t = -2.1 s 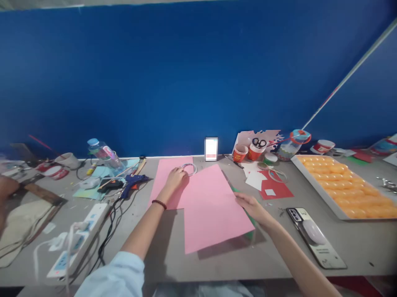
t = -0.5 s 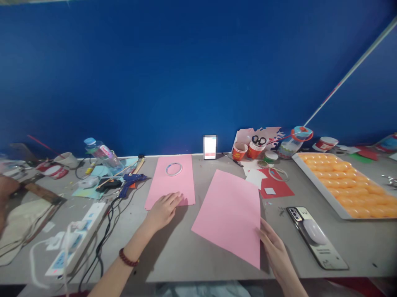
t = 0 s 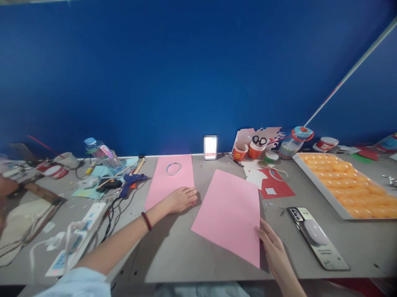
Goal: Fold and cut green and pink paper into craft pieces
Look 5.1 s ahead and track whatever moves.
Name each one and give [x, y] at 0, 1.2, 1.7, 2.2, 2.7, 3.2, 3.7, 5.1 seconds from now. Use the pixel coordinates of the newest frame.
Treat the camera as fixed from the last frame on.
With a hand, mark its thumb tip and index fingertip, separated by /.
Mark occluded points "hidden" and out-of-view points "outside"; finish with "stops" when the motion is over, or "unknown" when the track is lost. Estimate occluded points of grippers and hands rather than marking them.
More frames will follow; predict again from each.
large pink paper sheet: [231, 216] [191, 214] [180, 223] [179, 230] [220, 242] stops
green paper square: hidden hidden hidden hidden hidden [198, 210] [204, 209] [251, 209]
green paper pack in clear sleeve: [246, 219] [246, 219] [237, 211] [251, 200] [218, 206] [195, 213] [195, 213] [165, 169]
left hand: [195, 203]/[197, 201] [168, 211]/[161, 194] [156, 219]/[150, 200] [155, 225]/[147, 207] [191, 221]/[179, 198] [182, 213]/[177, 200] [183, 215]/[178, 201] [158, 171]/[155, 168]
right hand: [256, 226]/[254, 217] [210, 249]/[203, 245] [242, 205]/[246, 196] [257, 195]/[262, 193] [228, 201]/[234, 200] [220, 199]/[221, 201] [224, 195]/[222, 196] [269, 204]/[269, 201]

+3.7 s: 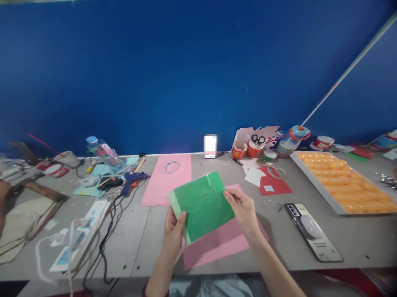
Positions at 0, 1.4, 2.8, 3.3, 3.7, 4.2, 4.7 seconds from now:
large pink paper sheet: [222, 236] [222, 236] [222, 236] [213, 219] [211, 216] stops
green paper square: [205, 205] [250, 206] [240, 222] stops
green paper pack in clear sleeve: [197, 208] [165, 168] [172, 169] stops
left hand: [185, 211]/[179, 198] [158, 169]/[156, 167] [236, 254]/[234, 230] [233, 253]/[232, 230] stops
right hand: [224, 192]/[222, 193] [267, 200]/[267, 198] [257, 214]/[255, 209] [261, 219]/[257, 213] [274, 243]/[270, 235] [267, 247]/[264, 232] [264, 240]/[263, 230]

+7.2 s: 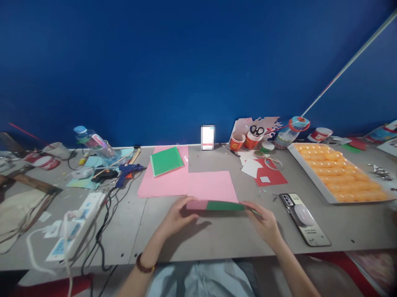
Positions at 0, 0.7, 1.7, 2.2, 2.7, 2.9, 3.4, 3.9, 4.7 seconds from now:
large pink paper sheet: [210, 191] [191, 193] [188, 193] [187, 189] [187, 189] [186, 190] [188, 187] [191, 186] [234, 182]
green paper square: [225, 206] [225, 201] [211, 174] [209, 171] [211, 174] [211, 174] [211, 173] [213, 174] [217, 178]
left hand: [198, 216]/[198, 200] [187, 183]/[182, 163] [205, 154]/[210, 148] [206, 153]/[210, 150] [206, 154]/[211, 150] [206, 154]/[212, 150] [206, 153]/[215, 149] [207, 153]/[216, 149] [208, 158]/[219, 154]
right hand: [246, 209]/[238, 204] [240, 191]/[235, 188] [218, 153]/[215, 152] [220, 155]/[217, 150] [222, 155]/[217, 151] [222, 156]/[217, 151] [222, 157]/[217, 152] [223, 158]/[218, 153] [222, 158]/[220, 160]

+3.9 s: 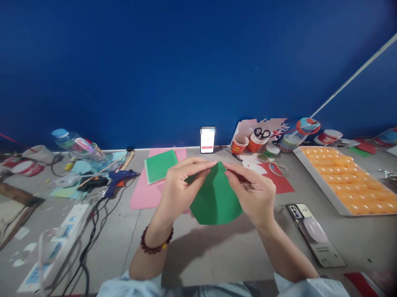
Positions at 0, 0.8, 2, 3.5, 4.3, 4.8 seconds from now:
large pink paper sheet: [189, 212] [244, 209] hidden hidden hidden [210, 203]
green paper square: [216, 196] [221, 202] [223, 204] [223, 201] [226, 213] [200, 179]
left hand: [209, 169]/[220, 164] [211, 176]/[225, 171] [212, 184]/[226, 179] [209, 182]/[225, 177] [212, 189]/[231, 185] [187, 159]/[192, 152]
right hand: [229, 173]/[222, 167] [228, 173]/[225, 175] [232, 179]/[228, 182] [229, 179]/[226, 180] [230, 181]/[227, 185] [227, 187]/[227, 190]

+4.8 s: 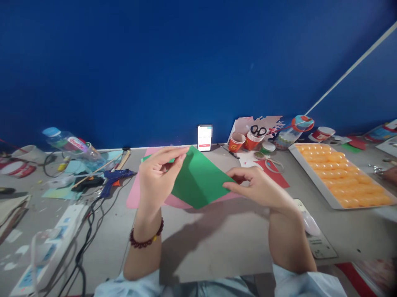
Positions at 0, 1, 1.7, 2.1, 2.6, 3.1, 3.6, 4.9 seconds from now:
large pink paper sheet: [208, 200] [219, 234] [215, 188] [207, 189] [205, 192] [204, 184] [201, 178] [193, 177]
green paper square: [197, 177] [191, 197] hidden hidden hidden [218, 213] [214, 205] [217, 195]
left hand: [184, 157]/[189, 150] [184, 163]/[184, 156] [242, 247]/[255, 242] [232, 231]/[238, 226] [230, 223]/[235, 219] [225, 203]/[226, 205] [224, 193]/[226, 195] [227, 181]/[231, 182]
right hand: [225, 185]/[225, 188] [229, 205]/[231, 207] [252, 175]/[244, 172] [242, 223]/[233, 219] [237, 221]/[231, 219] [230, 223]/[231, 225] [228, 223]/[227, 222] [234, 215]/[230, 216]

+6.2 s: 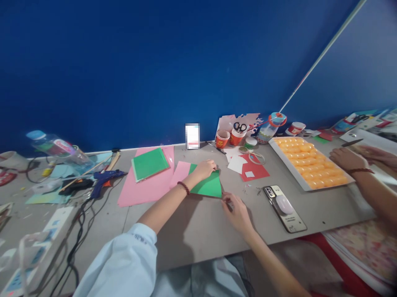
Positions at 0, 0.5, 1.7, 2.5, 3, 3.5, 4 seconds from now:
large pink paper sheet: [182, 173] [179, 185] [186, 219] [191, 204] [191, 210] [192, 205] [193, 202]
green paper square: [208, 184] [203, 192] [205, 193] [195, 188] [194, 194] [197, 190] [199, 188]
left hand: [215, 169]/[216, 172] [209, 174]/[210, 176] [201, 170]/[201, 167] [169, 184]/[166, 184] [183, 187]/[187, 180] [187, 184]/[191, 182] [189, 184]/[193, 182]
right hand: [224, 201]/[222, 200] [219, 199]/[221, 195] [222, 190]/[229, 179] [207, 182]/[208, 179] [205, 187]/[205, 186] [206, 184]/[207, 181] [207, 181]/[209, 179]

